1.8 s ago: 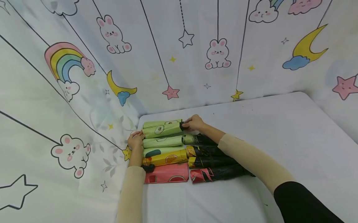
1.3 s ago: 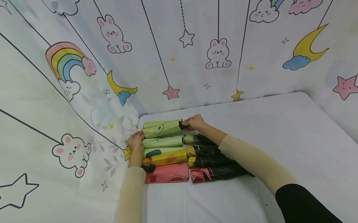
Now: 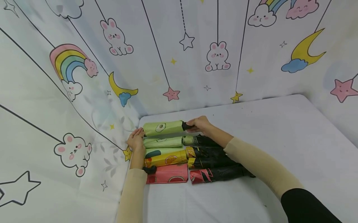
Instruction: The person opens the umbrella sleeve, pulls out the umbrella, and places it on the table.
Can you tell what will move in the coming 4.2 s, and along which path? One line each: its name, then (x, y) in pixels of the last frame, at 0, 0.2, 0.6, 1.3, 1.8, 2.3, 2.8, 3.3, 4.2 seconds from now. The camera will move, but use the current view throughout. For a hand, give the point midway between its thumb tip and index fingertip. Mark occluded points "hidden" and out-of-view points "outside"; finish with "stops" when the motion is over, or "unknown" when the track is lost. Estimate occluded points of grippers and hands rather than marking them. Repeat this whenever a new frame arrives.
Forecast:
black and red folded umbrella: (186, 126) (187, 126) (187, 126) (188, 126) (192, 126) (196, 126) (201, 127) (204, 129) (206, 132)
left hand: (141, 130) (141, 130) (140, 130) (139, 132) (137, 133) (137, 133) (136, 134) (136, 135) (138, 130)
right hand: (188, 123) (189, 123) (192, 122) (198, 122) (205, 122) (213, 122) (221, 122) (228, 124) (224, 125)

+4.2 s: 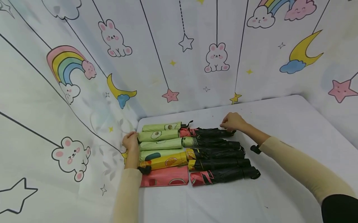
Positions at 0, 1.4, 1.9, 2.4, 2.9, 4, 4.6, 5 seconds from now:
right hand: (223, 126) (189, 127) (185, 129) (185, 129) (184, 127) (184, 119) (186, 118) (189, 117)

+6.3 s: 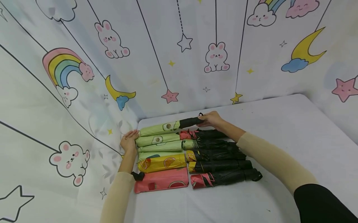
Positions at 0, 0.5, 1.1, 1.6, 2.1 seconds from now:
black and yellow folded umbrella: (191, 122) (195, 122) (199, 121) (202, 123) (204, 125)
right hand: (200, 117) (207, 117) (216, 116) (221, 118) (225, 120)

